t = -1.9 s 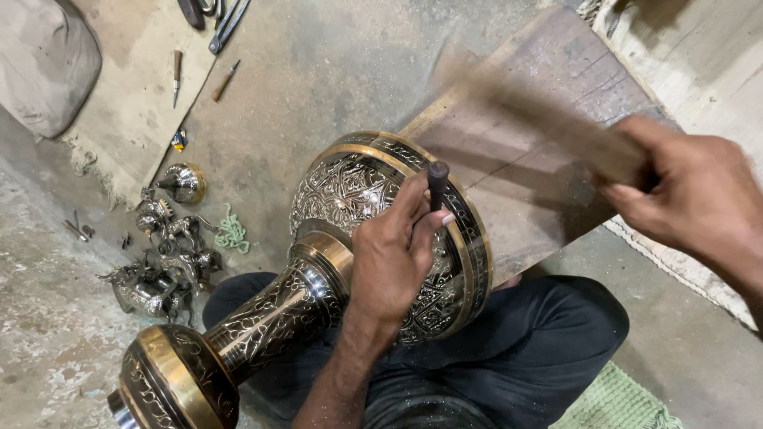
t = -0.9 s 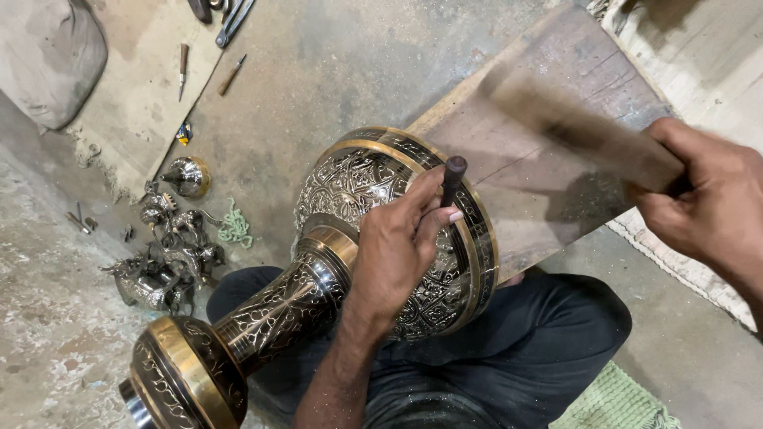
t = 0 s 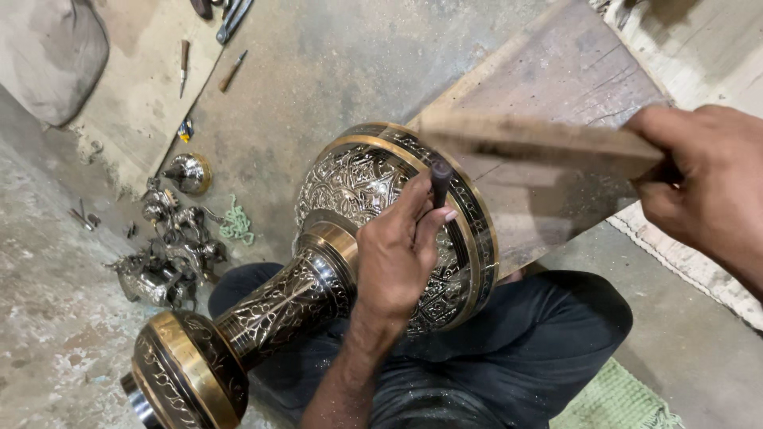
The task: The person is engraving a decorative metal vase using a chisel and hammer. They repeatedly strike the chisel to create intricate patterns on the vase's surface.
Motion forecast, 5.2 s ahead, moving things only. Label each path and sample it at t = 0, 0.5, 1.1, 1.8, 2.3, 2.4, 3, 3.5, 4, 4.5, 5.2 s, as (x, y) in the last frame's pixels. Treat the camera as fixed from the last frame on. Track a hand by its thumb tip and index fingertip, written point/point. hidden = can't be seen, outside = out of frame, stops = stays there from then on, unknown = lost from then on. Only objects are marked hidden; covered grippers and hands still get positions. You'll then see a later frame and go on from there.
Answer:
engraved black and brass vase: (339, 254) (339, 254) (339, 254) (339, 254) (339, 254) (339, 254) (339, 254) (339, 254) (339, 254) (339, 254) (342, 235)
dark metal chisel: (440, 187) (438, 189) (438, 195) (442, 191) (452, 189) (462, 194) (457, 189) (333, 149) (300, 221) (274, 283) (29, 216)
flat wooden mallet stick: (548, 145) (607, 75) (509, 162) (571, 120) (551, 185) (554, 175) (613, 128) (559, 190) (705, 269) (589, 283) (466, 288)
left hand: (445, 207)/(438, 163) (440, 212)/(435, 169) (439, 214)/(440, 172) (446, 217)/(446, 183) (458, 215)/(460, 167) (461, 218)/(464, 173) (457, 217)/(457, 175) (361, 162)/(355, 144) (336, 224)/(314, 206) (311, 278)/(284, 257) (96, 200)/(36, 187)
right hand: (641, 176)/(629, 159) (632, 173)/(620, 154) (631, 189)/(608, 168) (633, 196)/(621, 161) (642, 218)/(635, 195) (641, 221)/(632, 195) (657, 214)/(652, 187) (641, 233)/(636, 207) (598, 288)/(620, 280) (513, 315)/(536, 287) (445, 274)/(429, 257)

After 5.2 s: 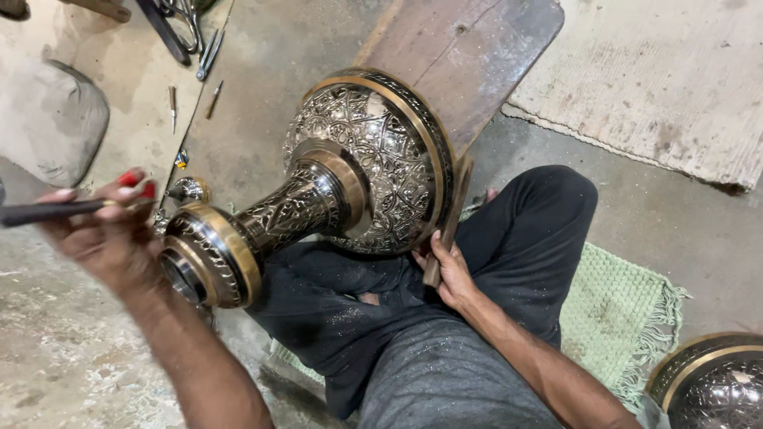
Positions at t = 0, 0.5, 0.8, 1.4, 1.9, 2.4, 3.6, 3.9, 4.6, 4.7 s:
dark metal chisel: (60, 211) (83, 221) (88, 229) (74, 261) (342, 203) (396, 177) hidden hidden (382, 175) (386, 173)
flat wooden mallet stick: (449, 217) (497, 163) (455, 211) (486, 175) (521, 175) (495, 190) (434, 180) (413, 154) (427, 155) (423, 161)
left hand: (113, 191)/(63, 190) (126, 201)/(90, 199) (130, 208)/(96, 215) (110, 233)/(68, 246) (360, 209)/(350, 184) (395, 187)/(394, 158) (375, 187)/(377, 176) (375, 189)/(379, 163) (382, 177)/(392, 171) (381, 176)/(392, 171)
right hand: (427, 205)/(411, 202) (449, 143)/(453, 148) (428, 200)/(425, 193) (433, 173)/(444, 170) (487, 236)/(497, 209) (515, 254)/(530, 232) (531, 221)/(531, 195) (508, 209)/(523, 196) (513, 221)/(531, 200) (528, 213)/(536, 201)

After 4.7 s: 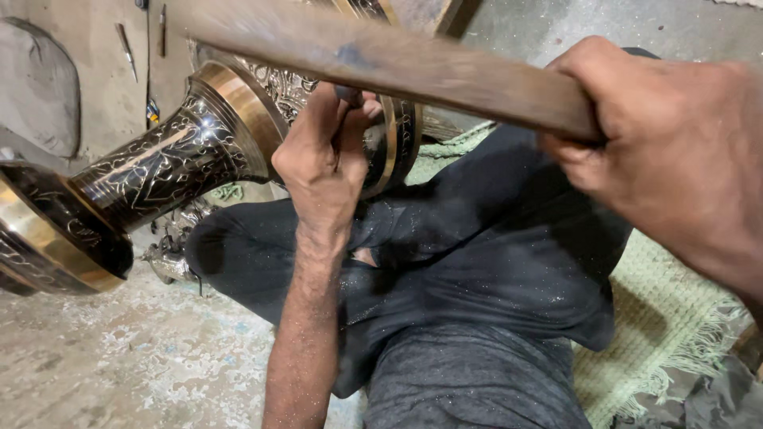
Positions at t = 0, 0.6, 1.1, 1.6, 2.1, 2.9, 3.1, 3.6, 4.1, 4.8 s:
dark metal chisel: (347, 94) (358, 89) (362, 84) (370, 83) (372, 84) (379, 90) (382, 93) (389, 95) (384, 106) (383, 91)
flat wooden mallet stick: (393, 68) (426, 62) (501, 76) (458, 64) (566, 80) (562, 86) (542, 92) (572, 104) (454, 104) (492, 87)
left hand: (341, 100)/(354, 91) (350, 112)/(348, 72) (357, 102)/(352, 61) (358, 109)/(357, 97) (360, 98)/(362, 66) (362, 105)/(374, 73) (368, 106)/(375, 71) (372, 109)/(382, 78) (380, 110)/(390, 90) (374, 104)/(374, 63)
right hand: (555, 127)/(568, 107) (551, 135)/(558, 113) (512, 145)/(523, 89) (556, 136)/(569, 99) (517, 147)/(538, 127) (531, 150)/(563, 127) (523, 149)/(556, 116) (510, 167)/(533, 172) (524, 184)/(539, 176) (536, 173)/(559, 137)

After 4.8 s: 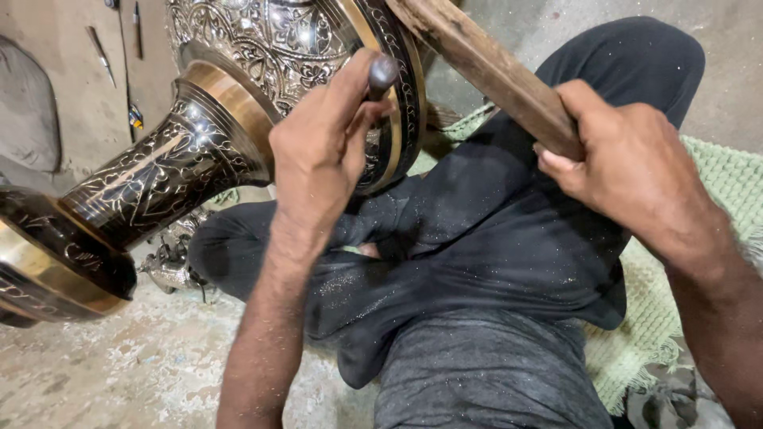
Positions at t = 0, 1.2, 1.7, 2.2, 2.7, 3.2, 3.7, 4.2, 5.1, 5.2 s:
dark metal chisel: (379, 81) (302, 64) (338, 71) (335, 87) (342, 90) (344, 79) (348, 90) (351, 80) stops
flat wooden mallet stick: (489, 69) (630, 4) (500, 13) outside (417, 25) outside (417, 48) (432, 22) (447, 16) (444, 15)
left hand: (370, 95)/(369, 52) (314, 81)/(309, 45) (354, 87)/(333, 36) (353, 96)/(331, 60) (349, 99)/(336, 72) (351, 98)/(337, 54) (356, 106)/(341, 89) (352, 101)/(341, 58) (362, 97)/(346, 42) (360, 97)/(345, 40)
right hand: (539, 155)/(560, 116) (566, 115)/(606, 80) (573, 71)/(591, 33) (537, 23)/outside (553, 21)/outside (524, 24)/outside (563, 32)/(564, 22) (560, 3)/outside (555, 3)/(567, 7) (543, 4)/(561, 1)

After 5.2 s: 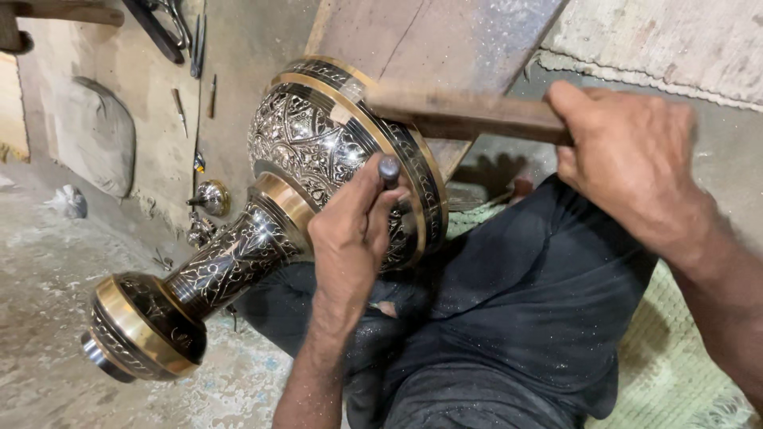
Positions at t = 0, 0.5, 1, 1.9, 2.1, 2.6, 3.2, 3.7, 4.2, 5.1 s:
dark metal chisel: (390, 174) (380, 175) (380, 181) (430, 149) (422, 153) (413, 159) (413, 164) (410, 177) (424, 169) (369, 135)
flat wooden mallet stick: (472, 116) (461, 107) (466, 131) (546, 73) (653, 65) (536, 92) (564, 103) (527, 99) (575, 97) (639, 91)
left hand: (392, 189)/(384, 149) (385, 190)/(382, 152) (384, 192)/(382, 166) (427, 180)/(417, 139) (415, 183)/(405, 145) (413, 187)/(396, 142) (410, 181)/(403, 140) (410, 196)/(401, 159) (419, 195)/(407, 154) (386, 146)/(374, 123)
right hand: (561, 117)/(576, 119) (560, 130)/(568, 115) (573, 122)/(566, 119) (628, 91)/(621, 73) (607, 88)/(615, 80) (619, 106)/(631, 100) (666, 110)/(652, 91) (631, 120)/(618, 96) (634, 118)/(648, 81) (625, 197)/(652, 159)

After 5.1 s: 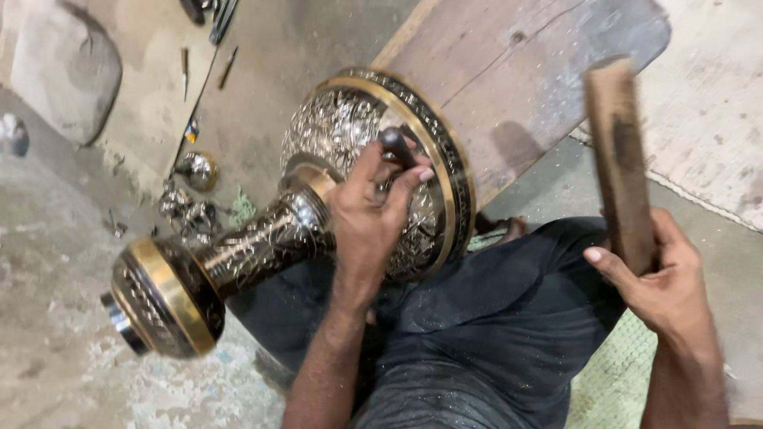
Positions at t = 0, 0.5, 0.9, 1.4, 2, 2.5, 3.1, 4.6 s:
dark metal chisel: (401, 150) (416, 170) (405, 177) (400, 186) (398, 175) (400, 174) (407, 169) (413, 180)
flat wooden mallet stick: (620, 167) (540, 154) (509, 122) (455, 149) (434, 146) (432, 137) (481, 101) (475, 156)
left hand: (414, 164)/(408, 141) (427, 182)/(413, 150) (415, 184)/(404, 154) (401, 189)/(385, 153) (399, 184)/(400, 166) (402, 193)/(394, 171) (413, 189)/(400, 152) (414, 201)/(405, 184)
right hand: (594, 252)/(619, 224) (605, 198)/(615, 175) (588, 160)/(600, 144) (576, 153)/(566, 130) (572, 168)/(569, 161) (560, 146)/(544, 136) (558, 169)/(549, 158) (586, 178)/(580, 162)

